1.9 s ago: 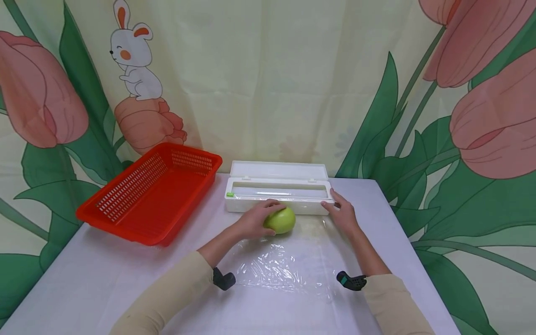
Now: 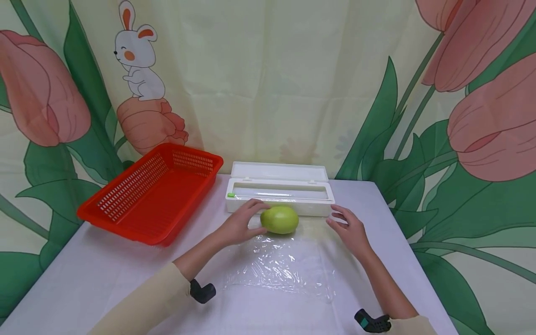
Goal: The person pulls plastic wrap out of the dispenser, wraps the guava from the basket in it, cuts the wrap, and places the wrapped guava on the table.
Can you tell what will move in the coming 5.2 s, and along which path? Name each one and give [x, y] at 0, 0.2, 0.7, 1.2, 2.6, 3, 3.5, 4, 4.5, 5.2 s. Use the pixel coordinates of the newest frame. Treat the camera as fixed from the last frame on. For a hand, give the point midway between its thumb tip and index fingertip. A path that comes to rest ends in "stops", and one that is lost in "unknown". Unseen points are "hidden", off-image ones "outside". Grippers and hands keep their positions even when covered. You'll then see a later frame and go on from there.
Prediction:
clear plastic wrap sheet: [281, 260] [281, 260] [281, 260] [281, 260] [279, 256] [279, 252] [281, 241] [283, 233] [284, 226] [286, 220]
left hand: [270, 221] [267, 222] [259, 230] [255, 242] [236, 285] [235, 275] [239, 248] [243, 235] [242, 220] [248, 211]
right hand: [332, 212] [332, 215] [334, 230] [330, 245] [326, 294] [329, 286] [331, 262] [331, 244] [333, 226] [334, 211]

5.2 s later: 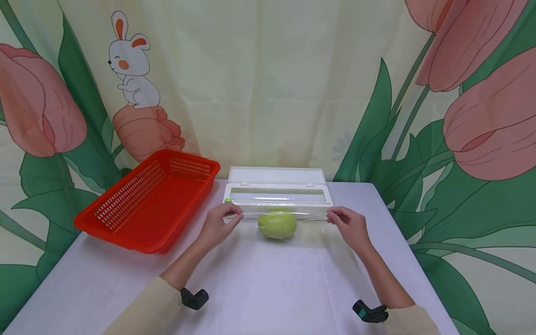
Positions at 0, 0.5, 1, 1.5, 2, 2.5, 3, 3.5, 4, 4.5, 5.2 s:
green guava: [277, 224] [277, 224] [277, 224] [277, 224] [277, 224] [278, 223] [278, 223] [278, 222] [280, 218] [279, 214] [280, 202]
clear plastic wrap sheet: [283, 224] [281, 224] [280, 223] [281, 223] [281, 223] [280, 222] [279, 222] [279, 220] [281, 216] [280, 212] [281, 201]
left hand: [244, 215] [243, 212] [242, 211] [241, 210] [244, 208] [277, 224] [278, 226] [276, 223] [277, 221] [277, 214] [279, 204]
right hand: [331, 214] [326, 211] [326, 212] [326, 211] [327, 209] [296, 218] [288, 224] [288, 222] [291, 210] [289, 213] [286, 201]

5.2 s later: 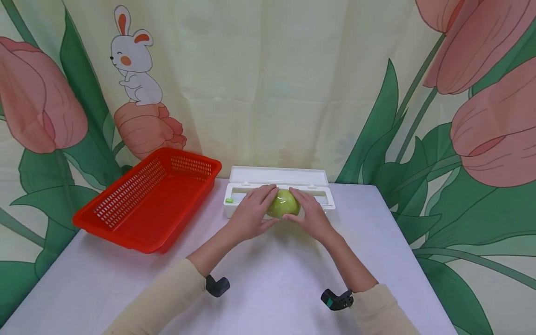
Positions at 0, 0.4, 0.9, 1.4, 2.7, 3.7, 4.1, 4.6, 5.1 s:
green guava: [282, 204] [283, 199] [281, 195] [284, 194] [282, 192] [282, 188] stops
clear plastic wrap sheet: [283, 203] [283, 198] [281, 195] [284, 194] [282, 192] [282, 188] stops
left hand: [281, 206] [280, 204] [280, 198] [281, 200] [276, 193] [275, 189] stops
right hand: [289, 203] [290, 198] [286, 198] [288, 195] [293, 194] [294, 190] [293, 191] [294, 189] [297, 188]

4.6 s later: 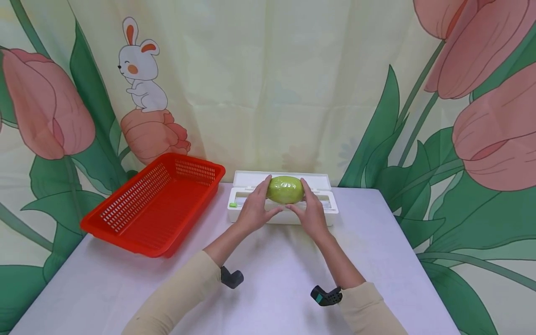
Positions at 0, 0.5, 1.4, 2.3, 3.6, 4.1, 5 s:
green guava: [286, 190] [286, 190] [288, 191] [289, 195] [290, 199] [290, 201] [293, 204]
clear plastic wrap sheet: [286, 190] [286, 190] [289, 191] [290, 195] [291, 199] [291, 201] [293, 204]
left hand: [279, 193] [279, 191] [279, 194] [281, 198] [281, 202] [282, 204] [282, 207]
right hand: [297, 193] [299, 192] [301, 195] [303, 199] [305, 204] [307, 206] [310, 210]

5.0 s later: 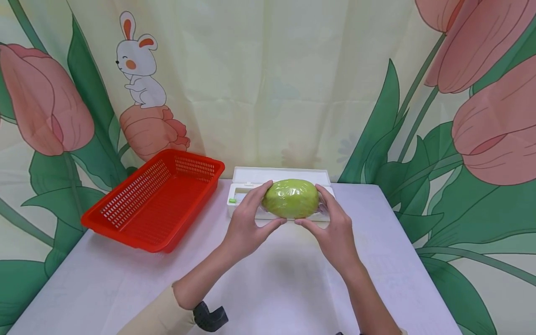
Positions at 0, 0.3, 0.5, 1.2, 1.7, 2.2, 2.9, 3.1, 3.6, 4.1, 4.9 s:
green guava: [291, 199] [292, 200] [291, 201] [290, 202] [290, 205] [290, 209] [289, 210] [288, 209] [288, 210] [285, 210] [287, 206]
clear plastic wrap sheet: [292, 199] [293, 200] [292, 201] [290, 204] [290, 209] [290, 212] [289, 211] [288, 211] [288, 211] [286, 212] [287, 207]
left hand: [281, 203] [282, 204] [282, 205] [284, 206] [284, 208] [284, 209] [288, 214] [287, 211] [287, 210] [285, 205] [282, 209]
right hand: [309, 206] [310, 207] [311, 208] [309, 208] [305, 206] [302, 212] [301, 205] [301, 203] [297, 209] [293, 214] [296, 205]

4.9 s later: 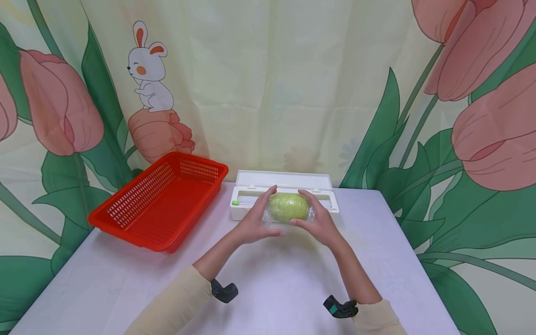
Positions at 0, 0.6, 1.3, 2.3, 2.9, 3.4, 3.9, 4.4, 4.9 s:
green guava: [289, 207] [288, 205] [285, 205] [288, 201] [286, 199] [285, 196] [286, 195] stops
clear plastic wrap sheet: [289, 208] [289, 207] [286, 207] [288, 201] [286, 200] [286, 197] [286, 196] [288, 194] [290, 193]
left hand: [284, 210] [286, 206] [281, 202] [278, 202] [278, 201] [278, 199] [279, 197] stops

